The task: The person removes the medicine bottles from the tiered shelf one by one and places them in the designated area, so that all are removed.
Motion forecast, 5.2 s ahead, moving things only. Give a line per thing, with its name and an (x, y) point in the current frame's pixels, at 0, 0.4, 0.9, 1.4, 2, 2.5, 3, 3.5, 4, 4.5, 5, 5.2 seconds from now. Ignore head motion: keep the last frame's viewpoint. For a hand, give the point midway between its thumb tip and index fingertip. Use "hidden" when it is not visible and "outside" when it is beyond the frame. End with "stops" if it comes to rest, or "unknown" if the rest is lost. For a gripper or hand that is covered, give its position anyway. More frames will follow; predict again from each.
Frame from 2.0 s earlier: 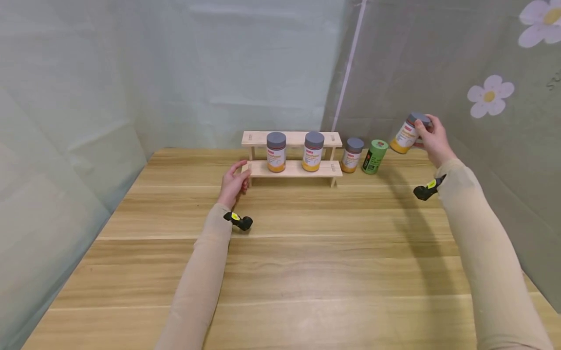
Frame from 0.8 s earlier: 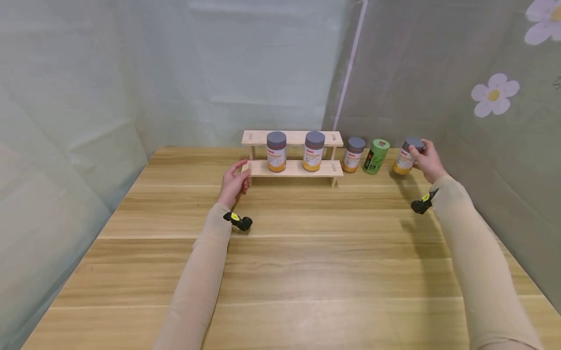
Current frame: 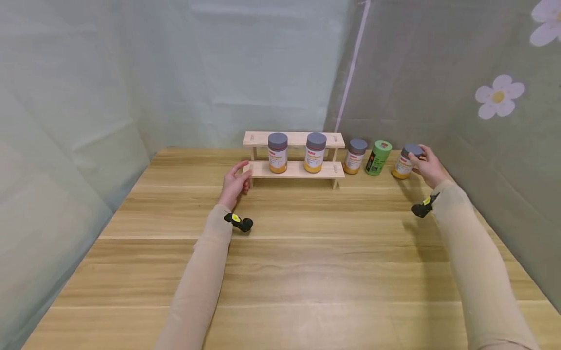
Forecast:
right hand: (404, 147) (408, 145) (409, 145) (414, 136) (406, 126) (390, 126) (373, 128) (354, 133) (339, 140) (326, 142) (319, 141) (316, 142)

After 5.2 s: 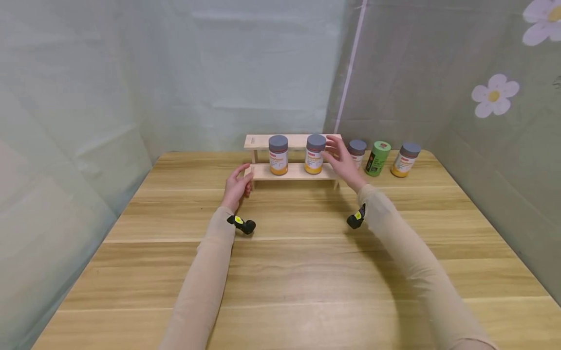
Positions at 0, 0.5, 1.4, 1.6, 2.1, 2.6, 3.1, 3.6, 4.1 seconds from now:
gray-capped white and orange medicine bottle: (315, 155) (315, 155) (314, 155) (317, 154) (325, 153) (335, 153) (348, 153) (362, 157) (363, 164)
right hand: (316, 143) (310, 143) (306, 143) (308, 141) (318, 138) (328, 139) (342, 138) (355, 144) (357, 152)

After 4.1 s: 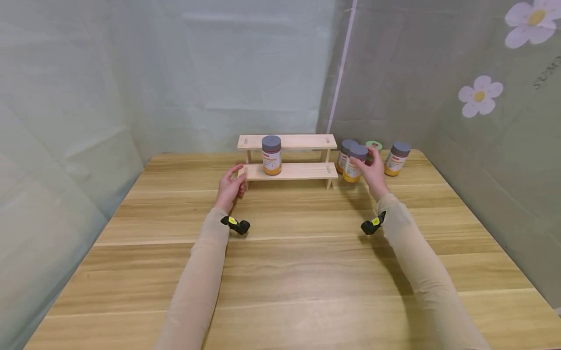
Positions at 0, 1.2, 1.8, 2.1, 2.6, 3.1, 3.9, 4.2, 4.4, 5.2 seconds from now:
right hand: (349, 151) (351, 156) (350, 151) (346, 149) (332, 151) (319, 152) (298, 152) (291, 150) (288, 150) (277, 151)

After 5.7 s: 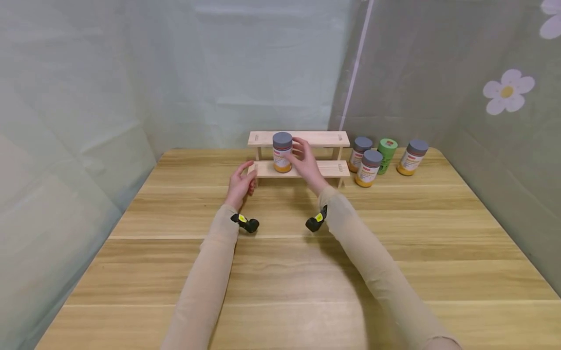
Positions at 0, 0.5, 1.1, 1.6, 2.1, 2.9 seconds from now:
gray-capped white and orange medicine bottle: (282, 153) (281, 152) (282, 153) (289, 151) (302, 150) (321, 154)
right hand: (279, 145) (273, 142) (272, 141) (280, 136) (294, 135) (313, 140)

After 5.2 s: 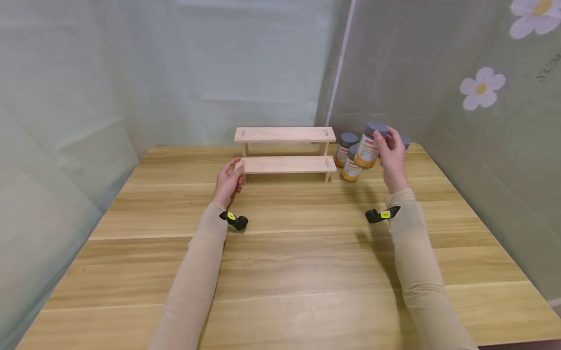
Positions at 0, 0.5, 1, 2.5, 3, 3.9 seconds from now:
gray-capped white and orange medicine bottle: (371, 145) (382, 148) (383, 155) (379, 163) stops
right hand: (369, 129) (378, 133) (379, 140) (376, 149) (375, 151) (377, 155)

